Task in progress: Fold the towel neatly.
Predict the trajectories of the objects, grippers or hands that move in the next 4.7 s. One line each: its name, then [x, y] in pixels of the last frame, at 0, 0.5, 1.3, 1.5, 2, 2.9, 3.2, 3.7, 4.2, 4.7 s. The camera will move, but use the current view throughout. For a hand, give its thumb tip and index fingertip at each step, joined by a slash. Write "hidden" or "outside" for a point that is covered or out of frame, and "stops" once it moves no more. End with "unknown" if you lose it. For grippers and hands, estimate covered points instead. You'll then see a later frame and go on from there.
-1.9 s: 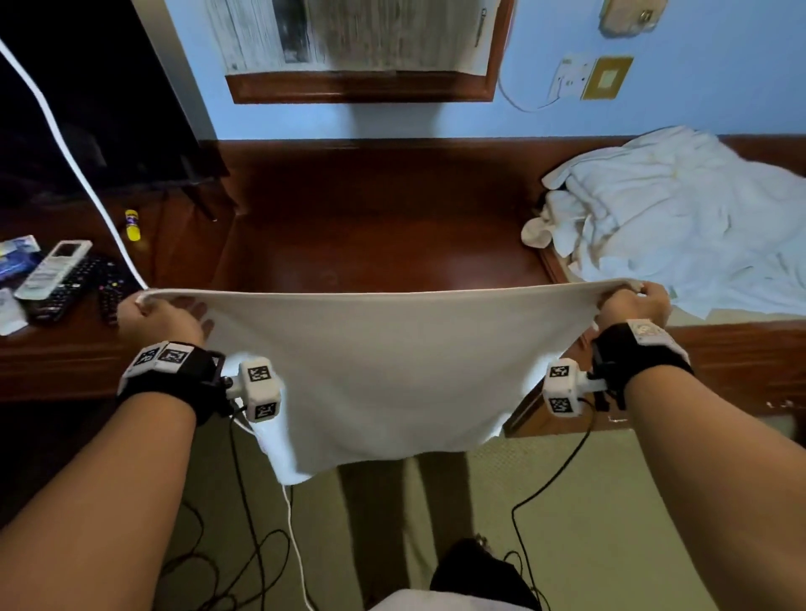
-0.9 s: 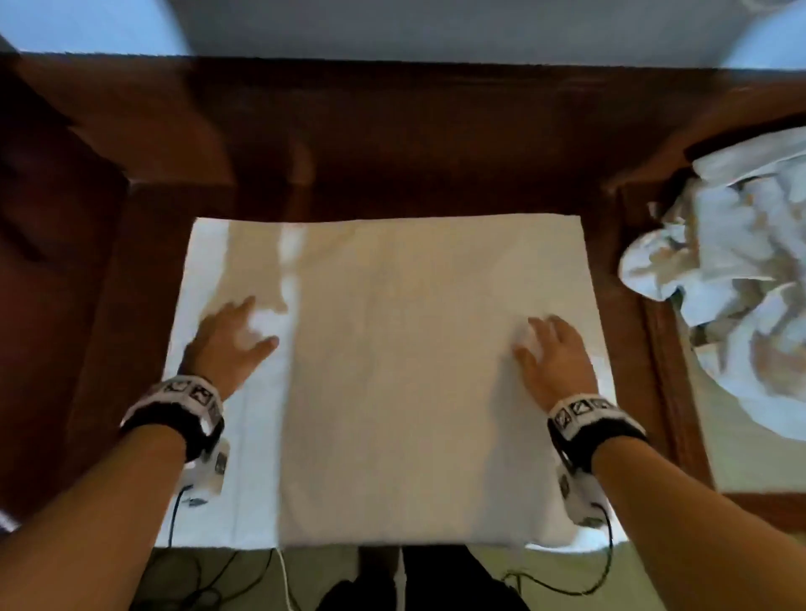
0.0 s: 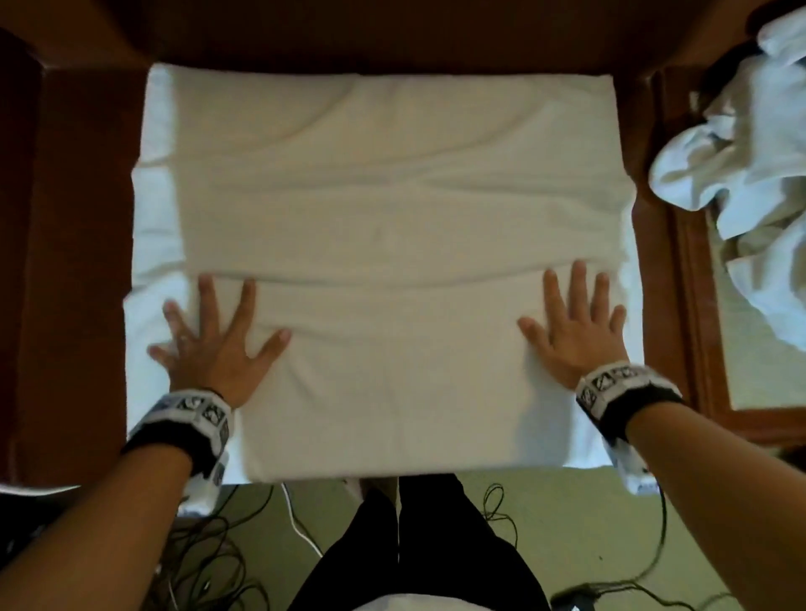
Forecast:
white hotel towel with gold lettering: [382, 277] [380, 274] [376, 253] [372, 258] [378, 287] [392, 348] [391, 315] [388, 259] [389, 296] [382, 290]
left hand: [286, 331]/[247, 284] [301, 361]/[264, 307] [305, 350]/[265, 296] [272, 424]/[232, 369] [309, 494]/[282, 399] [154, 461]/[163, 489] [136, 352]/[142, 376] [221, 307]/[204, 260] [311, 406]/[286, 348] [345, 407]/[320, 348]
right hand: [527, 319]/[550, 276] [503, 351]/[527, 301] [499, 350]/[524, 299] [539, 398]/[567, 353] [487, 466]/[515, 382] [637, 444]/[621, 449] [647, 335]/[633, 337] [565, 282]/[574, 247] [461, 381]/[485, 327] [583, 342]/[608, 303]

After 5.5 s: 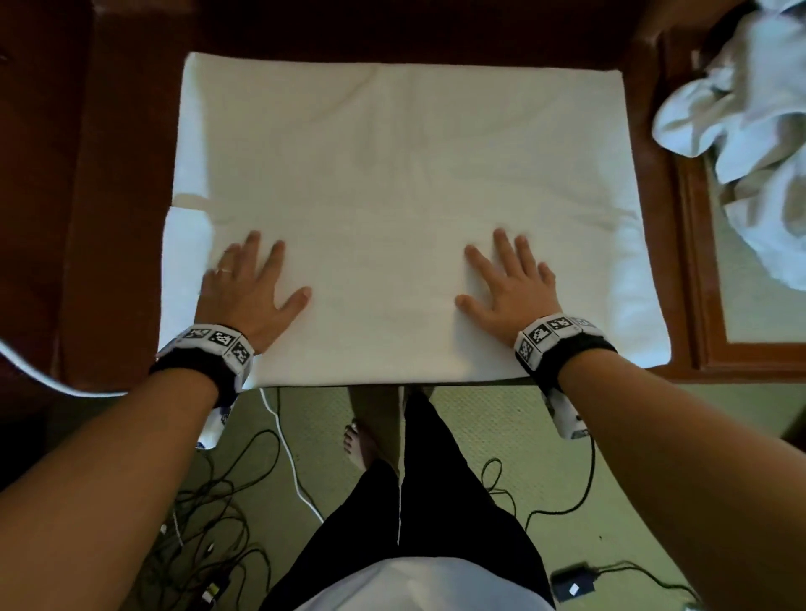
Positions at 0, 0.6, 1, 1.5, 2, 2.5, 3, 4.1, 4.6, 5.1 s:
white hotel towel with gold lettering: [409, 223] [405, 229] [411, 231] [418, 182] [400, 263] [405, 267] [411, 270] [402, 280] [397, 279] [391, 281]
left hand: [303, 286]/[273, 240] [304, 148]/[288, 148] [302, 107]/[304, 68] [286, 21]/[269, 10] [262, 255]/[251, 244] [274, 347]/[296, 294] [271, 351]/[281, 308] [366, 312]/[340, 260] [405, 308]/[375, 256] [429, 311]/[403, 255]
right hand: [461, 295]/[472, 246] [523, 187]/[523, 171] [545, 110]/[535, 67] [570, 38]/[579, 32] [598, 246]/[602, 237] [611, 344]/[596, 299] [630, 362]/[626, 306] [411, 303]/[426, 255] [568, 272]/[594, 232] [553, 308]/[568, 264]

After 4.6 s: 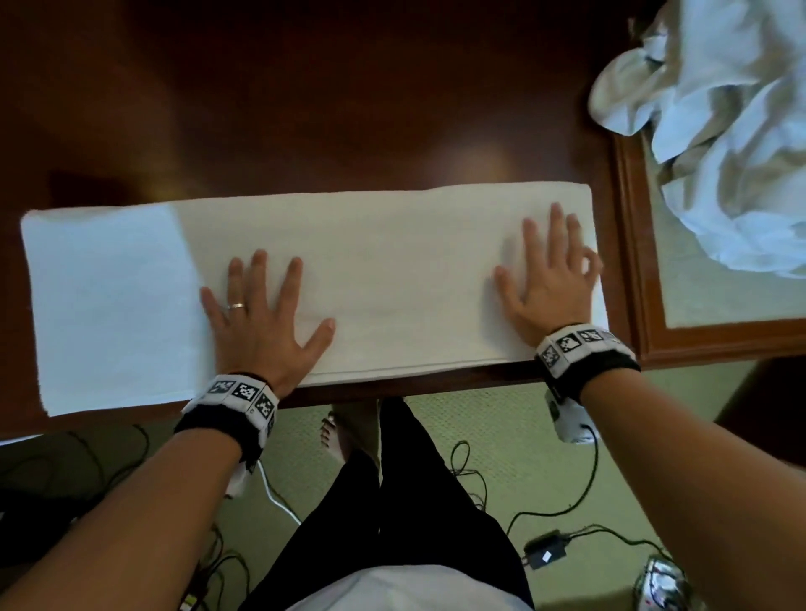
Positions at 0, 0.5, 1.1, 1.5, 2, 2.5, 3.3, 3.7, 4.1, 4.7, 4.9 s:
white hotel towel with gold lettering: [321, 290] [313, 293] [310, 291] [421, 181] [405, 212] [417, 222] [421, 236] stops
left hand: [330, 322]/[295, 266] [354, 324]/[323, 264] [355, 315]/[320, 256] [313, 303]/[292, 280] [238, 226]/[241, 189] [307, 293]/[323, 278] [284, 310]/[295, 312] [364, 279]/[370, 240] [337, 230]/[346, 187] [379, 177]/[359, 115] [362, 234]/[331, 214]
right hand: [502, 270]/[528, 225] [488, 310]/[502, 261] [548, 290]/[562, 284] outside [405, 277]/[394, 247] [448, 332]/[440, 309] [454, 382]/[447, 369] [428, 300]/[446, 278] [460, 291]/[491, 268] [509, 238]/[541, 223] [469, 274]/[498, 283]

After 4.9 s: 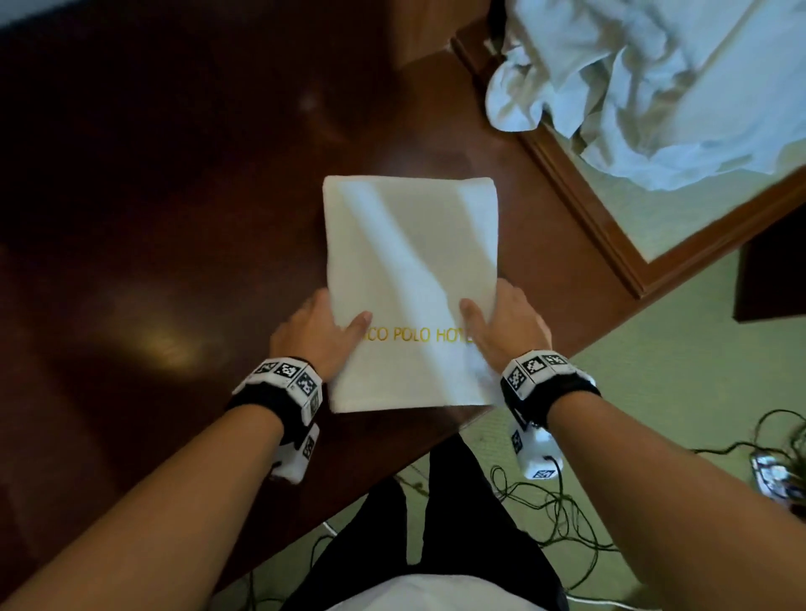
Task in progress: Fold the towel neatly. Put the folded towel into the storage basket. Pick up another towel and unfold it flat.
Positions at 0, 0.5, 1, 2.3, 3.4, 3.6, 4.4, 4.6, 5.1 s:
white hotel towel with gold lettering: [412, 294] [433, 307] [772, 166] outside outside outside outside outside outside
left hand: [366, 313]/[331, 307] [396, 314]/[367, 303] outside/[784, 122] outside outside outside outside outside outside
right hand: [467, 302]/[494, 296] [485, 319]/[510, 317] outside outside outside outside outside outside outside

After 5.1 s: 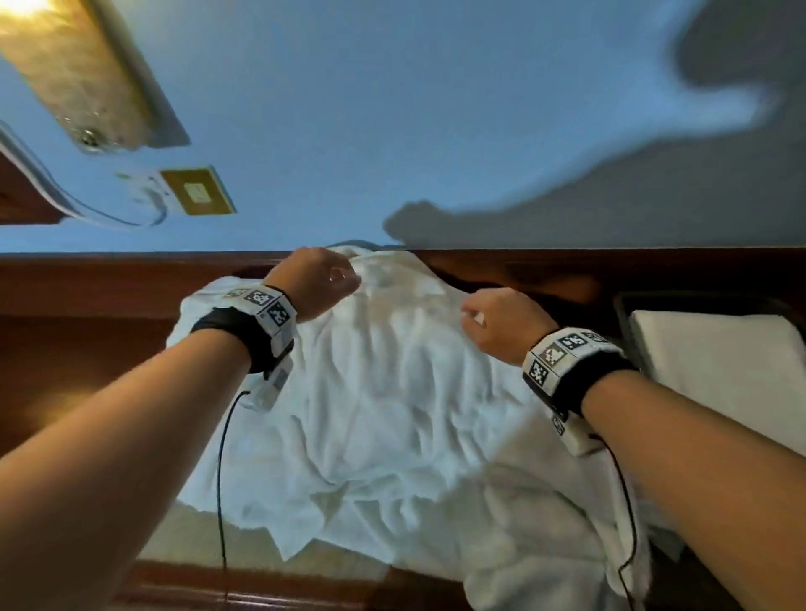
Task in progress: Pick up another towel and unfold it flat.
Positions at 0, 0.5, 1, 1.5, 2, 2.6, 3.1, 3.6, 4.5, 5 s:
white hotel towel with gold lettering: [397, 397] [396, 390] [376, 391] [245, 374] [120, 310] outside outside outside [97, 350] outside
left hand: [356, 282]/[351, 289] [270, 313]/[294, 296] [234, 324]/[238, 308] [84, 281]/[73, 265] outside outside outside outside outside outside
right hand: [466, 317]/[469, 323] [286, 353]/[308, 339] [273, 370]/[290, 350] [204, 303]/[200, 301] outside/[22, 143] outside outside outside [84, 323]/[100, 308] outside

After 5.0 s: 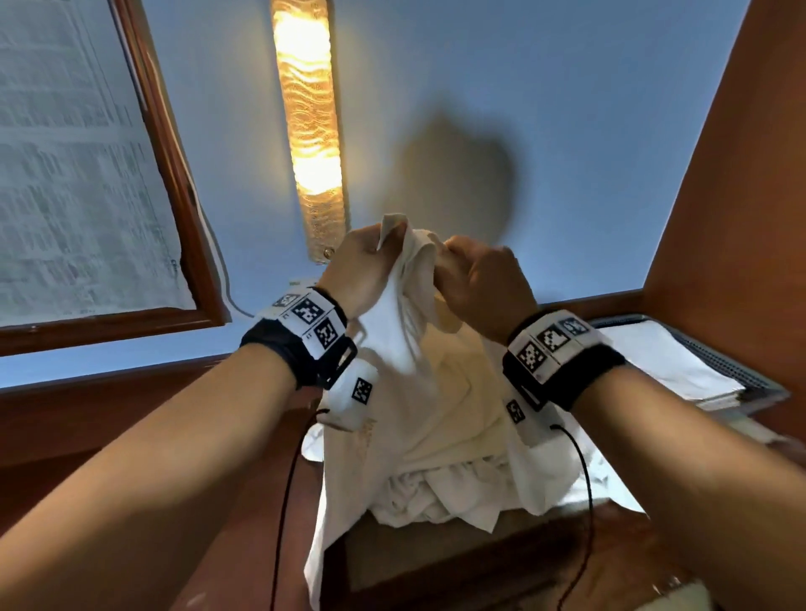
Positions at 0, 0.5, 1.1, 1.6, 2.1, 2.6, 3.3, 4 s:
white hotel towel with gold lettering: [416, 378] [292, 440] outside outside outside outside hidden outside
left hand: [402, 219]/[407, 265] [212, 254]/[222, 296] outside outside outside outside unknown
right hand: [429, 255]/[455, 279] [398, 304]/[377, 294] [53, 524]/[91, 542] outside [66, 536]/[89, 573] outside unknown

